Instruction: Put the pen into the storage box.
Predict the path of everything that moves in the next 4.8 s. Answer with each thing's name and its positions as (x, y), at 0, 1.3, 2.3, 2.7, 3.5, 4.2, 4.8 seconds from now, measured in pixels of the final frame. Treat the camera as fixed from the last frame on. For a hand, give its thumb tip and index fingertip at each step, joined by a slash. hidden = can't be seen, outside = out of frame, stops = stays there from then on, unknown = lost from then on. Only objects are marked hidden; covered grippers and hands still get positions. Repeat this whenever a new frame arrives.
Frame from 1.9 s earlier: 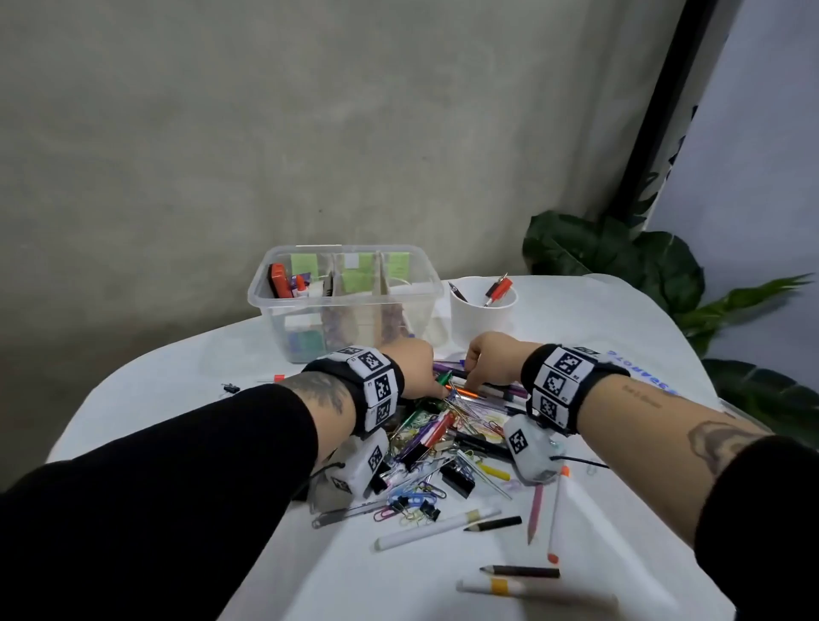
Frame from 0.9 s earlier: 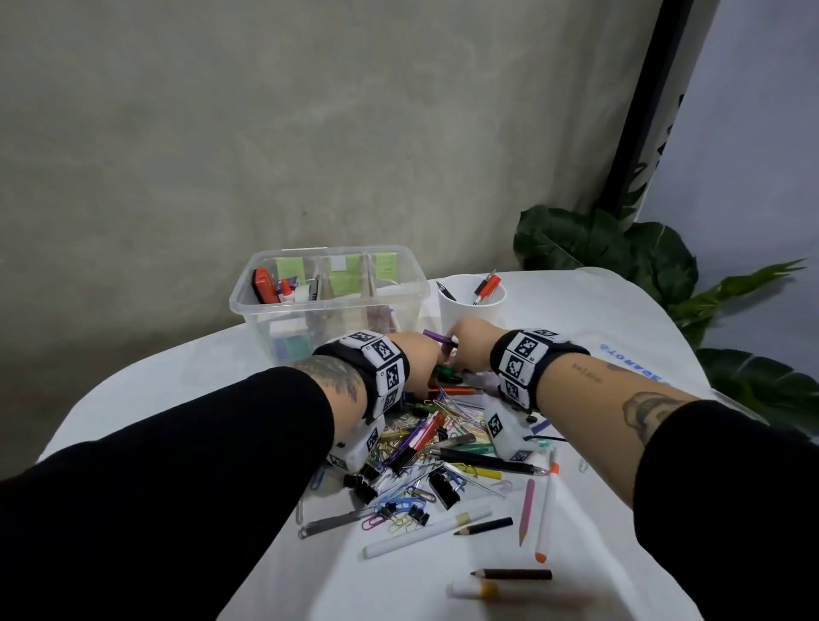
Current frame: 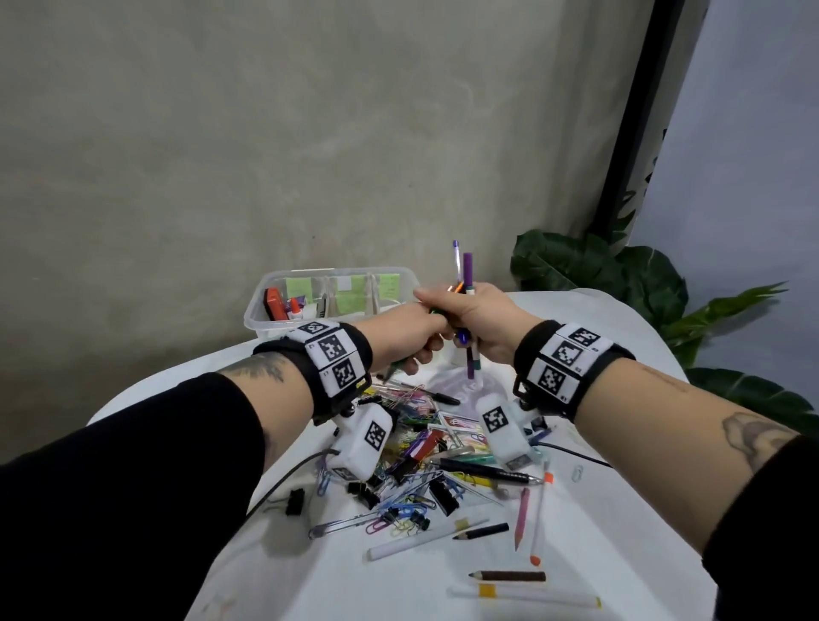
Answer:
green pen: (439, 311) (386, 254) hidden hidden hidden hidden hidden
purple-capped pens: (467, 307) (393, 254) hidden hidden hidden hidden hidden
orange pen: (453, 292) (378, 255) hidden hidden hidden hidden hidden
thick black pen: (489, 472) (489, 472) (489, 472) (489, 472) (489, 472) (522, 483) (540, 426)
teal pen: (479, 458) (479, 458) (479, 458) (479, 458) (479, 458) (512, 466) (539, 473)
slim black-capped pen: (435, 396) (435, 396) (435, 396) (415, 384) (451, 362) (486, 413) (515, 397)
left hand: (445, 331)/(448, 338) (377, 322)/(371, 316) (368, 369)/(365, 370) (348, 385)/(352, 389) (396, 364)/(383, 374) (459, 472)/(456, 454) (503, 464)/(485, 445)
right hand: (418, 286)/(438, 304) (371, 270)/(373, 270) (407, 346)/(403, 352) (430, 392)/(430, 383) (408, 342)/(423, 370) (486, 482)/(492, 457) (524, 442)/(531, 438)

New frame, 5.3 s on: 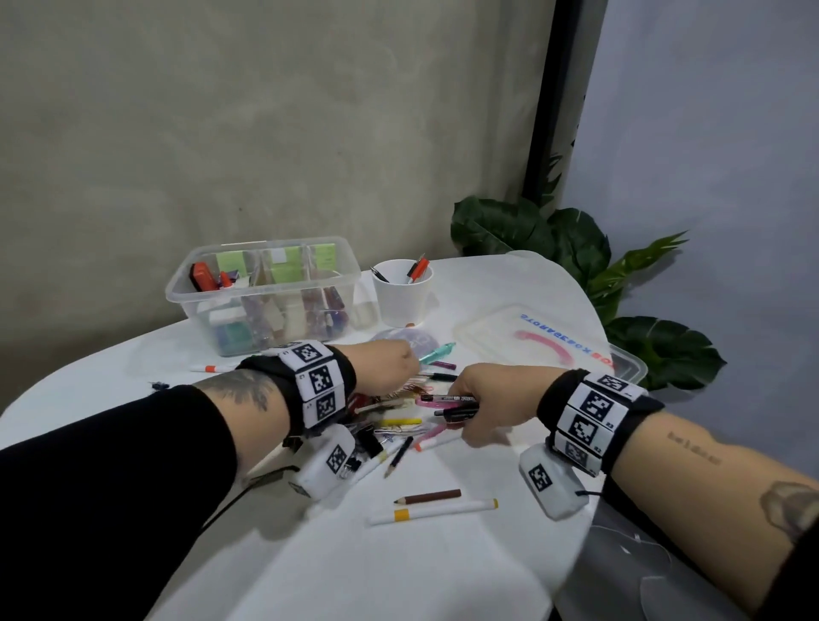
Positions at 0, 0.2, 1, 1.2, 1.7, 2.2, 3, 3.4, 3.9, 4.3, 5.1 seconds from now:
thick black pen: (458, 412) (443, 336) (314, 250) (311, 233) hidden hidden hidden hidden hidden hidden hidden
teal pen: (433, 356) (394, 297) (314, 252) (311, 239) hidden hidden hidden hidden hidden hidden hidden
slim black-capped pen: (448, 398) (440, 323) (334, 248) (332, 232) hidden hidden hidden hidden hidden hidden hidden
white marker with orange ends: (442, 439) (481, 379) (352, 249) (348, 240) hidden hidden hidden hidden hidden hidden hidden
white marker with red band: (212, 370) (212, 370) (212, 370) (212, 370) (212, 370) hidden hidden (251, 329) (313, 450) (325, 428) (363, 486)
white marker with pale band: (371, 465) (371, 465) (371, 465) (371, 465) (371, 465) (371, 465) (371, 465) (371, 465) (371, 465) (354, 429) (377, 456)
white marker with yellow band: (434, 511) (434, 511) (434, 511) (434, 511) (434, 511) (434, 511) (434, 511) (434, 511) (434, 511) (434, 511) (442, 484)
left hand: (411, 356)/(405, 371) (382, 315)/(390, 327) (347, 272)/(371, 273) (349, 260)/(363, 249) (332, 254)/(334, 262) (295, 246)/(292, 257) (220, 392)/(212, 400) (300, 386)/(288, 385) (295, 417)/(307, 405) (323, 425)/(314, 422) (317, 404)/(301, 411)
right hand: (481, 436)/(481, 430) (447, 359)/(453, 363) (323, 221)/(323, 253) (321, 206)/(321, 248) (338, 282)/(336, 293) (331, 285)/(317, 279) (269, 376)/(271, 371) (304, 343)/(311, 351) (368, 480)/(361, 463) (380, 439)/(378, 421) (405, 489)/(414, 475)

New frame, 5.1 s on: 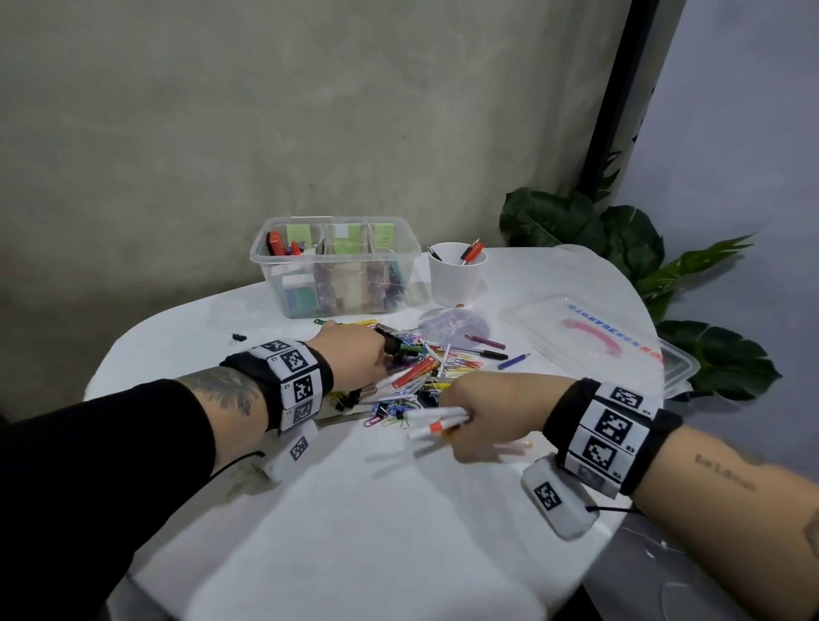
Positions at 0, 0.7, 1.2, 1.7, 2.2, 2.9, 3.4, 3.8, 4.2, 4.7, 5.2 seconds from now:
white marker with red band: (439, 425) (489, 354) (523, 338) (485, 357) (487, 303) (406, 201) hidden hidden hidden hidden hidden
white marker with pale band: (435, 414) (491, 368) (528, 339) (475, 367) (488, 305) (417, 213) hidden hidden hidden hidden hidden
white marker with yellow band: (493, 447) (483, 383) (512, 345) (495, 327) (478, 311) (401, 208) hidden hidden hidden hidden hidden
pink pencil: (484, 398) (484, 398) (484, 398) (486, 372) (490, 311) (405, 207) hidden hidden hidden hidden hidden
short black pencil: (452, 416) (452, 416) (459, 412) (486, 432) (440, 327) (385, 202) hidden hidden hidden hidden hidden
short brown pencil: (476, 443) (476, 443) (476, 443) (487, 429) (442, 321) (388, 195) hidden hidden hidden hidden hidden
left hand: (380, 364)/(365, 370) (393, 310)/(404, 313) (465, 417)/(456, 405) (486, 439)/(486, 416) (457, 346)/(448, 359) (383, 227)/(393, 239) (372, 256)/(371, 262) (372, 257)/(370, 261) (371, 258)/(370, 264) (364, 258)/(367, 263) (440, 297)/(441, 295)
right hand: (462, 443)/(470, 433) (468, 334)/(468, 344) (499, 313)/(506, 339) (488, 405)/(496, 392) (471, 331)/(475, 333) (384, 207)/(389, 212) (381, 226)/(376, 240) (372, 236)/(376, 240) (360, 240)/(367, 242) (371, 236)/(379, 248) (479, 321)/(479, 319)

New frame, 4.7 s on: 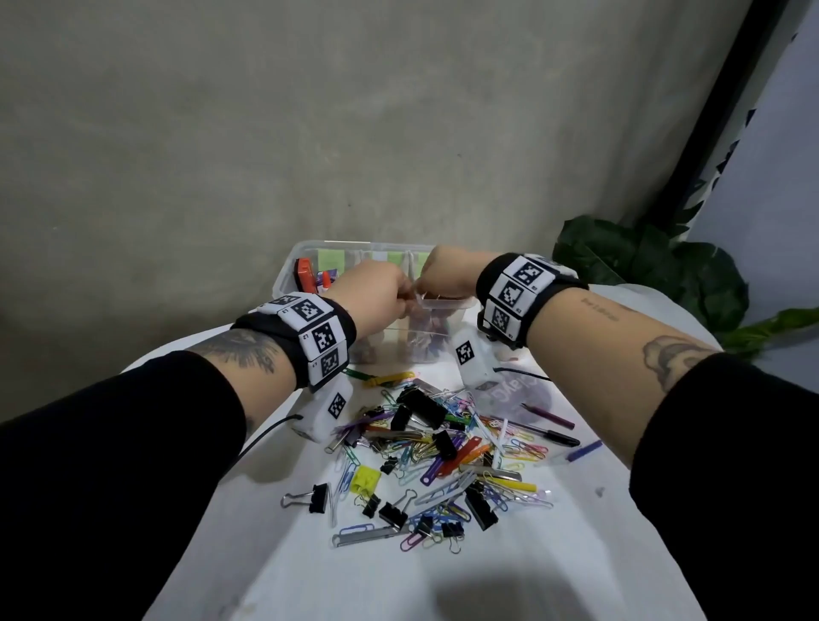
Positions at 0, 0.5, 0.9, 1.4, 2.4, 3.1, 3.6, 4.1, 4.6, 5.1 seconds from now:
clear pen with black cap: (540, 431) (540, 431) (546, 437) (547, 391) (504, 331) (457, 244) (456, 226) (436, 254) hidden hidden
pen with blue cap: (584, 451) (584, 451) (584, 451) (593, 456) (536, 361) (442, 238) (449, 220) hidden hidden hidden
short purple pencil: (548, 416) (548, 416) (563, 428) (560, 419) (554, 399) hidden hidden hidden hidden hidden
left hand: (409, 304)/(411, 309) (503, 366)/(504, 361) (519, 432)/(507, 421) (515, 399)/(526, 389) (502, 372)/(499, 385) (426, 273)/(448, 279) (444, 257)/(442, 249) (387, 307)/(392, 298) (381, 310)/(392, 295) (415, 434)/(437, 409)
right hand: (419, 276)/(428, 292) (544, 393)/(546, 391) (549, 420)/(553, 420) (617, 421)/(590, 426) (529, 366)/(529, 374) (422, 233)/(412, 268) (436, 224)/(428, 237) (431, 265)/(425, 270) (438, 254)/(425, 247) (460, 424)/(456, 411)

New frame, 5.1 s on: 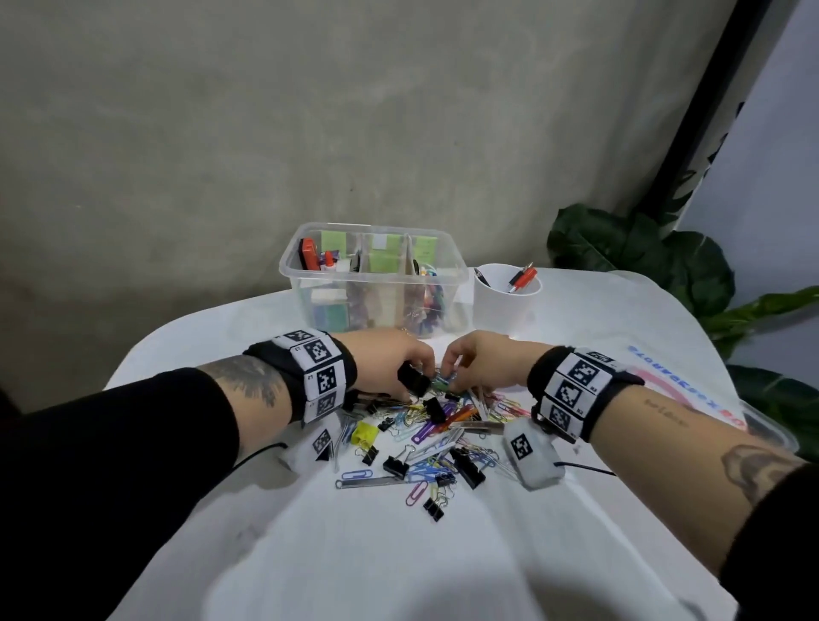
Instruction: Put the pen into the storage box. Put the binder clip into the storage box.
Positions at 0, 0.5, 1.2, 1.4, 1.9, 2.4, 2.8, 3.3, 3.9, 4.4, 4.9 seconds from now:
short orange and green pencils: hidden hidden (466, 368) (466, 394) (435, 345) (449, 215) hidden hidden hidden hidden hidden
large black binder clip: (413, 379) (397, 377) (375, 375) (369, 375) (369, 375) (369, 375) (369, 375) (369, 375) (351, 375) (360, 374) (362, 383)
left hand: (410, 396)/(430, 376) (433, 396)/(437, 389) (412, 375)/(417, 378) (416, 327)/(423, 326) (373, 273)/(380, 273) (370, 272)/(380, 273) (370, 270)/(380, 275) (373, 272)/(383, 273) (344, 397)/(331, 378) (354, 392)/(375, 375) (375, 398)/(370, 377)
right hand: (451, 390)/(448, 379) (458, 393)/(452, 389) (462, 380)/(463, 391) (460, 426)/(461, 420) (434, 352)/(439, 366) (440, 221)/(433, 219) (419, 258)/(417, 255) (419, 244)/(405, 236) (355, 390)/(375, 373) (399, 353)/(420, 347) (412, 367)/(420, 356)

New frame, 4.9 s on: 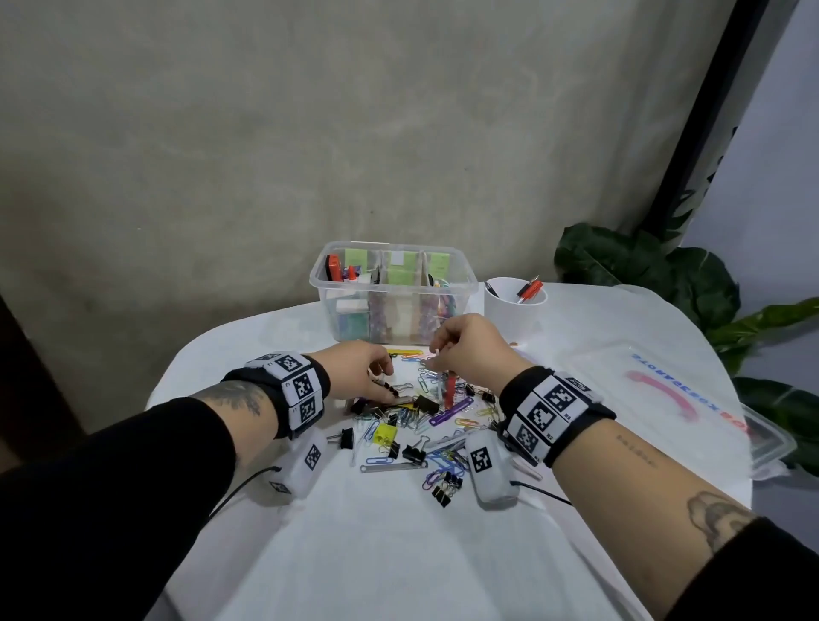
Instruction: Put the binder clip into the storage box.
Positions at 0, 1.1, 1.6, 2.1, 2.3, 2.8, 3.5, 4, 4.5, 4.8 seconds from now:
large black binder clip: (383, 384) (396, 368) hidden hidden hidden (400, 368) (398, 377) (394, 380) hidden hidden
left hand: (395, 395)/(390, 377) (424, 346)/(423, 363) (427, 358)/(427, 377) (427, 371)/(424, 370) (432, 374)/(423, 371) (425, 356)/(435, 358) (426, 380)/(440, 345) (424, 391)/(441, 353) (382, 390)/(406, 380) (366, 338)/(391, 340)
right hand: (428, 367)/(435, 357) (441, 357)/(433, 353) (449, 349)/(445, 349) (444, 357)/(436, 352) (447, 351)/(446, 348) (438, 356)/(434, 351) (444, 351)/(442, 344) (444, 357)/(446, 338) (486, 364)/(470, 352) (421, 414)/(441, 407)

